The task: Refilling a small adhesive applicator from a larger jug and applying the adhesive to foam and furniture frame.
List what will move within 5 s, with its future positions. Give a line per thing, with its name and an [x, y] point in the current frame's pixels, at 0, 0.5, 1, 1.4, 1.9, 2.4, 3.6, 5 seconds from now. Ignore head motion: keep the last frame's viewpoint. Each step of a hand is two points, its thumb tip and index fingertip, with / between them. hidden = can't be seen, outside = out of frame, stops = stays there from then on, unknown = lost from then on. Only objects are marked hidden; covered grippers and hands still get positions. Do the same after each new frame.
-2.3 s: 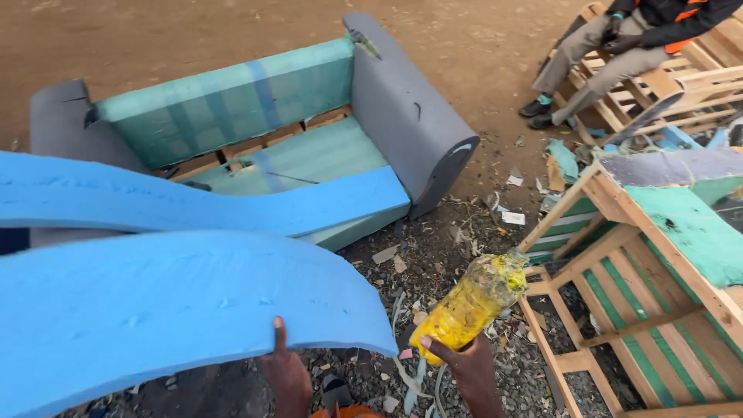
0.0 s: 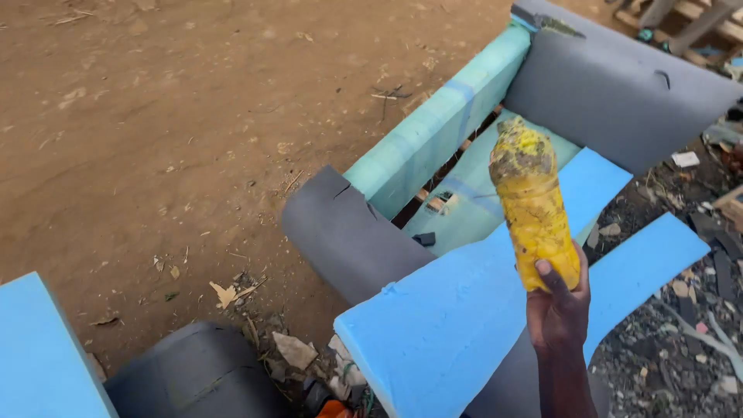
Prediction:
yellow adhesive bottle: [534, 207] [482, 175] [417, 155] [412, 149] [464, 76] [452, 90] [464, 133] [419, 168]
right hand: [540, 268]/[561, 236] [504, 186]/[531, 181] [441, 148]/[448, 150] [408, 142]/[433, 149] [450, 73]/[470, 79] [444, 87]/[456, 91] [461, 125]/[473, 138] [415, 160]/[432, 165]

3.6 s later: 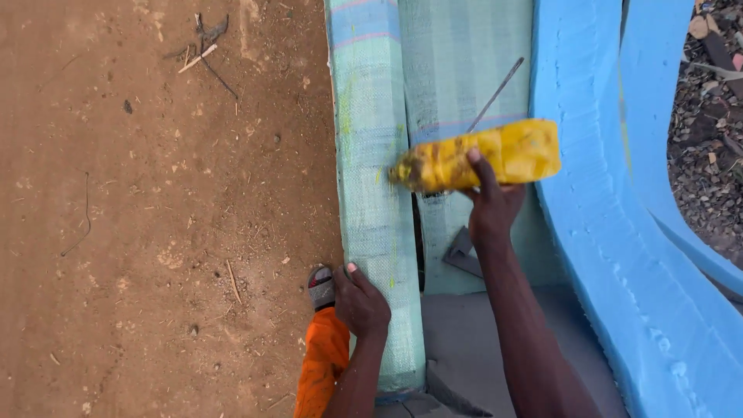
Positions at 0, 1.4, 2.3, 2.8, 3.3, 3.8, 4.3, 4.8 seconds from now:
yellow adhesive bottle: [478, 158] [478, 305] [356, 186] [362, 334] [468, 336] [473, 315] [421, 165] [468, 217]
left hand: [351, 264]/[350, 266] [354, 255]/[361, 253] [362, 340]/[379, 333] [346, 353]/[360, 350] [370, 364]/[376, 359] [362, 358]/[369, 366] [252, 298]/[262, 299] [175, 164]/[187, 177]
right hand: [472, 156]/[492, 146] [461, 300]/[484, 271] [349, 214]/[362, 188] [352, 352]/[369, 321] [454, 347]/[476, 316] [452, 319]/[476, 292] [395, 159]/[428, 150] [471, 188]/[488, 220]

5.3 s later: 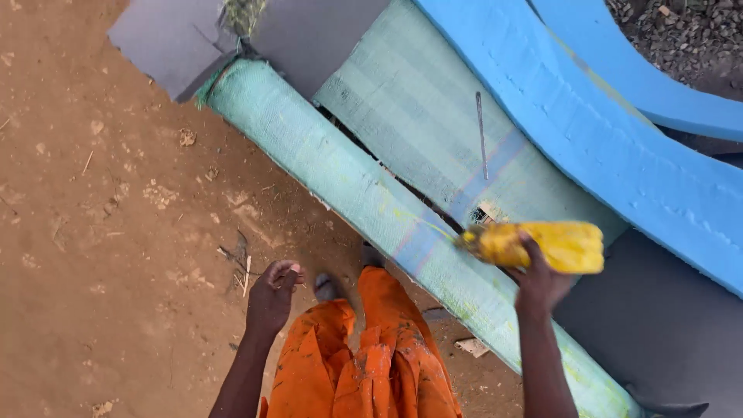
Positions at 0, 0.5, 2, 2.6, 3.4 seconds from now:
yellow adhesive bottle: [534, 246] [448, 165] [293, 82] [347, 86] [341, 200]
left hand: [297, 267]/[299, 264] [264, 154]/[273, 164] [319, 203]/[341, 200] [321, 242]/[337, 240] [291, 253]/[308, 253]
right hand: [517, 230]/[544, 238] [436, 154]/[465, 167] [271, 104]/[294, 59] [327, 73]/[357, 67] [342, 208]/[334, 171]

